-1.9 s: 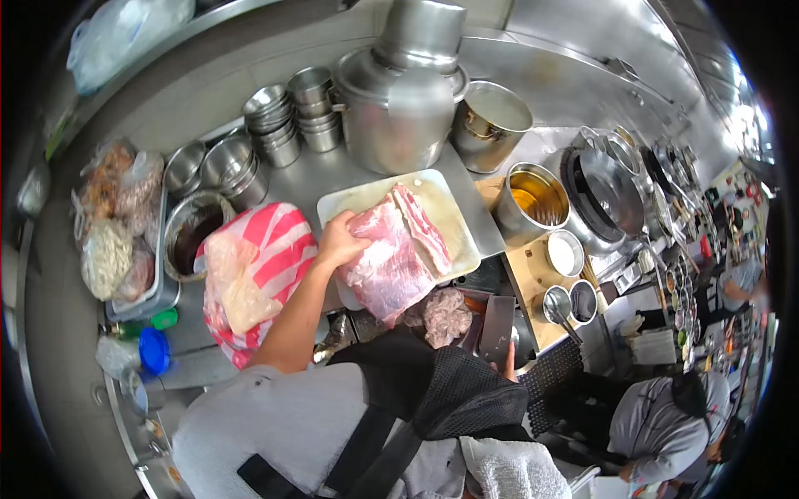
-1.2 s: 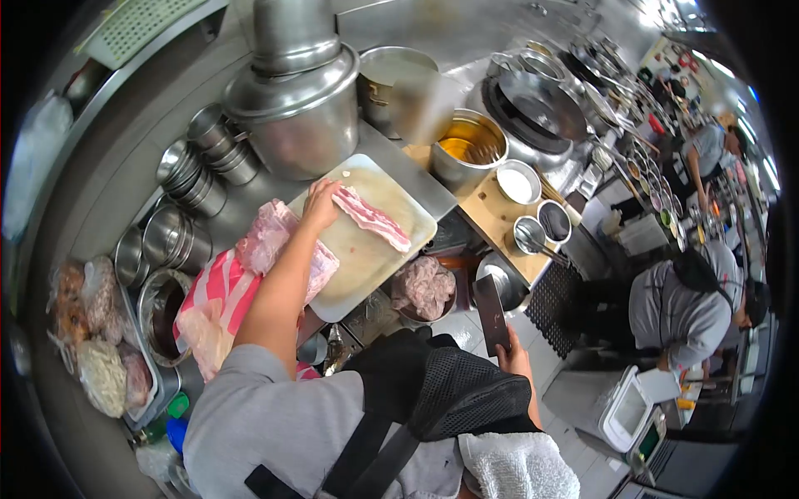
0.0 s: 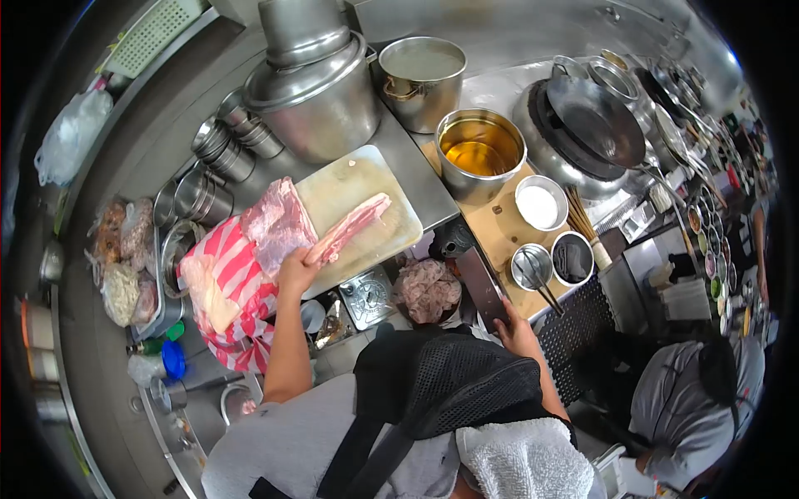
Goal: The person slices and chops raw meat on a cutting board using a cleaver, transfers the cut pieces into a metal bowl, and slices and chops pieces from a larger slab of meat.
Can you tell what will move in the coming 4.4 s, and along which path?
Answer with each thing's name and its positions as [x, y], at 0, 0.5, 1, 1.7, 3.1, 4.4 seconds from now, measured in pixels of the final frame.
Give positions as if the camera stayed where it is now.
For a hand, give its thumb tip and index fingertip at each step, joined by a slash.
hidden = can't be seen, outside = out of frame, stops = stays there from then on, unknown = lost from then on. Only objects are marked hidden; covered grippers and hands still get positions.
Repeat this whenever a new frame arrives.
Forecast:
steel cleaver: [482, 289] [469, 288] [445, 243] [361, 185] [361, 189] [384, 228]
strip of raw pork belly: [350, 227] [349, 232] [337, 237] [326, 236] [325, 241] [322, 241]
left hand: [318, 262]/[312, 255] [371, 216]/[362, 198] [377, 217]/[366, 201] [375, 215]/[367, 205] [368, 227]/[357, 210] [361, 225]/[353, 210]
right hand: [497, 320]/[503, 295] [492, 316]/[492, 284] [460, 270]/[460, 233] [387, 212]/[376, 183] [387, 210]/[376, 177] [421, 260]/[399, 224]

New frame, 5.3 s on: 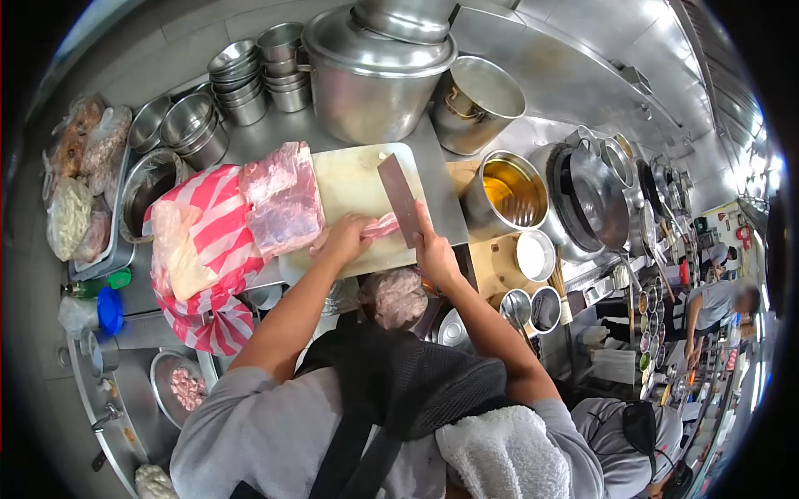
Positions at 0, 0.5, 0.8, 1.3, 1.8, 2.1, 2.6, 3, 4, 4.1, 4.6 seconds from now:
steel cleaver: [399, 200] [377, 196] [395, 222] [373, 193] [406, 227] [395, 206] [368, 198] [389, 238] [400, 202] [399, 205] [364, 210]
strip of raw pork belly: [356, 232] [350, 233] [351, 232] [351, 232] [355, 240] [357, 237] [343, 239] [343, 238] [349, 238] [358, 236] [344, 245]
left hand: [373, 235]/[374, 217] [384, 226]/[380, 217] [382, 222]/[379, 216] [382, 224]/[379, 217] [389, 236]/[382, 224] [371, 241]/[365, 221] [372, 239]/[370, 228] [369, 238]/[370, 228] [374, 233]/[373, 220] [366, 239]/[369, 220] [366, 246]/[367, 230]
right hand: [418, 235]/[422, 198] [406, 242]/[396, 204] [427, 268]/[416, 228] [404, 234]/[391, 197] [425, 263]/[428, 227] [411, 242]/[418, 204] [387, 236]/[388, 201] [414, 280]/[408, 239] [419, 242]/[425, 204] [418, 243]/[425, 205] [382, 242]/[385, 207]

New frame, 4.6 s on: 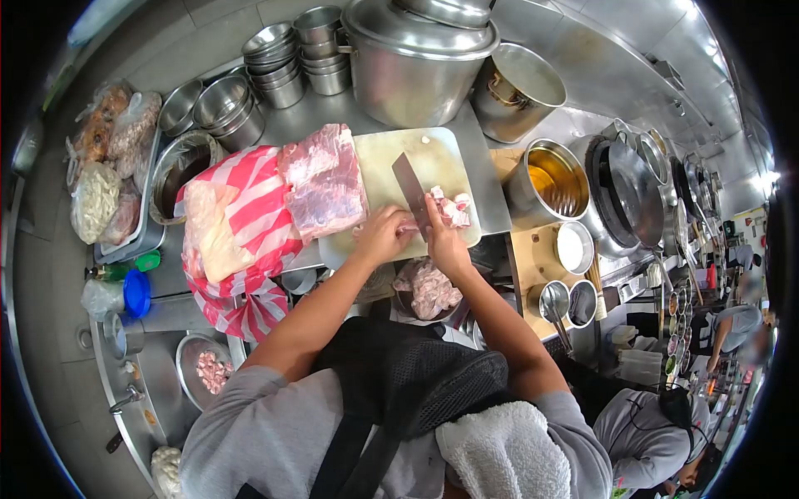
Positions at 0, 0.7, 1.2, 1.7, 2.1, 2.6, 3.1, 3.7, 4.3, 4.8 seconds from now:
steel cleaver: [411, 192] [399, 174] [436, 232] [444, 190] [411, 188] [413, 197] [430, 231] [424, 191] [433, 237] [396, 182]
strip of raw pork belly: [388, 228] [387, 223] [390, 214] [409, 220] [401, 226] [400, 220] [395, 214] [405, 229] [402, 226] [398, 224]
left hand: [411, 229]/[413, 213] [407, 224]/[410, 215] [402, 207]/[397, 201] [413, 231]/[409, 201] [414, 225]/[413, 211] [409, 222]/[409, 212] [402, 214]/[396, 203] [405, 236]/[402, 214] [403, 226]/[404, 213] [398, 223]/[403, 215]
right hand: [428, 226]/[432, 190] [420, 213]/[418, 173] [464, 262]/[458, 225] [464, 231]/[470, 192] [429, 223]/[433, 187] [437, 236]/[430, 196] [454, 262]/[453, 224] [442, 227]/[448, 190] [454, 272]/[452, 233] [421, 217]/[413, 180]

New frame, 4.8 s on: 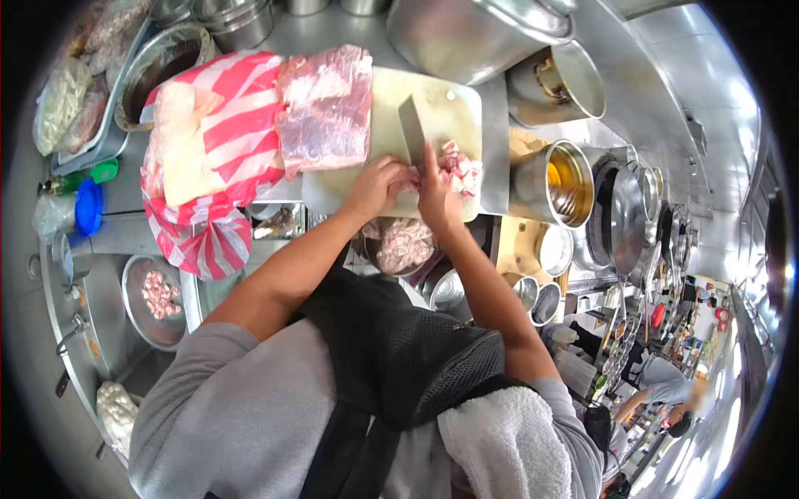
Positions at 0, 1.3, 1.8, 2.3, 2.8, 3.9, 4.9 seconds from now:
steel cleaver: [413, 133] [426, 178] [407, 133] [434, 204] [494, 166] [421, 183] [405, 132]
left hand: [402, 179]/[411, 172] [409, 195]/[411, 182] [409, 195]/[409, 182] [402, 173]/[398, 162] [407, 198]/[409, 171] [402, 194]/[402, 184] [399, 191]/[405, 180]
right hand: [428, 179]/[434, 138] [433, 219]/[448, 182] [421, 174]/[429, 135] [450, 238]/[463, 200] [491, 207]/[521, 178] [434, 225]/[448, 185] [414, 175]/[428, 137]

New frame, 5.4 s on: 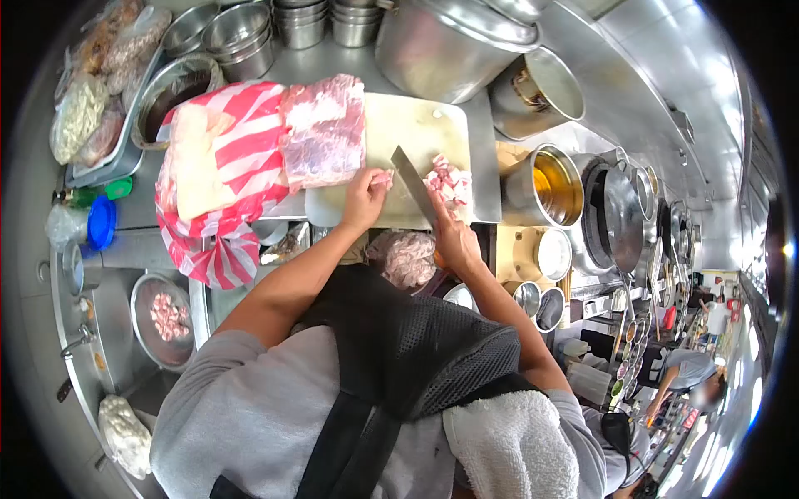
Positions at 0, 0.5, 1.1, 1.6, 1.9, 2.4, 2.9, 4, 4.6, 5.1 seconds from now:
steel cleaver: [413, 183] [502, 205] [459, 185] [371, 161] [125, 298] [122, 262] [373, 173] [461, 249] [459, 253] [451, 242]
large slab of raw pork: [323, 132] [323, 132] [323, 132] [323, 132] [323, 132] [323, 132] [323, 132] [333, 122] [327, 108] [371, 179]
pile of chopped pork pieces: [448, 185] [454, 192] [427, 171] [362, 124] [137, 188] [169, 316] stops
left hand: [382, 176]/[383, 170] [464, 222]/[471, 181] [469, 190]/[470, 168] [372, 154]/[352, 127] [97, 267]/[74, 277] [96, 355]/[93, 354] [110, 297]/[107, 295] [348, 173]/[356, 136] [348, 101]/[346, 83] [418, 239]/[426, 218]
right hand: [440, 222]/[440, 184] [500, 231]/[521, 206] [454, 216]/[473, 188] [374, 201]/[383, 154] [150, 302]/[103, 270] [155, 267]/[122, 238] [384, 217]/[404, 168] [471, 281]/[483, 245] [464, 286]/[480, 252] [460, 282]/[475, 246]

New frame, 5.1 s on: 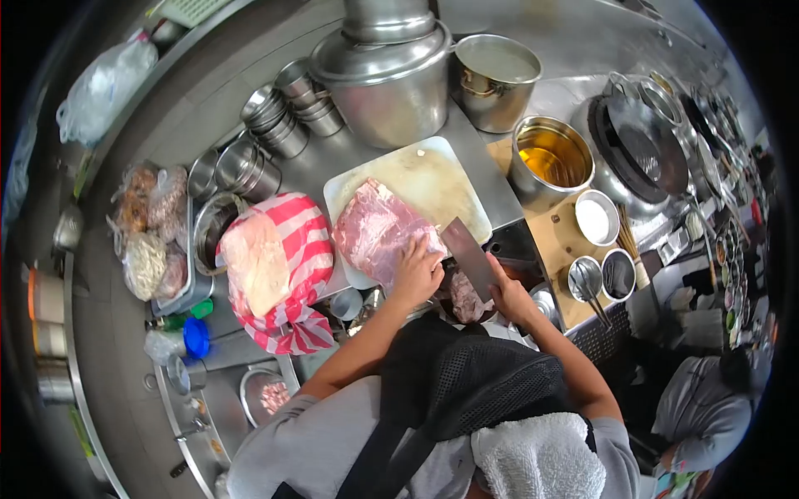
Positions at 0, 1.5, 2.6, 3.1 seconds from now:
steel cleaver: [468, 257] [360, 188] [339, 156] [470, 229]
left hand: [439, 267]/[439, 246] [364, 197]/[351, 182] [357, 195]/[346, 179] [369, 195]/[368, 190]
right hand: [493, 289]/[492, 251] [398, 215]/[375, 187] [364, 163]/[346, 142] [490, 277]/[491, 238]

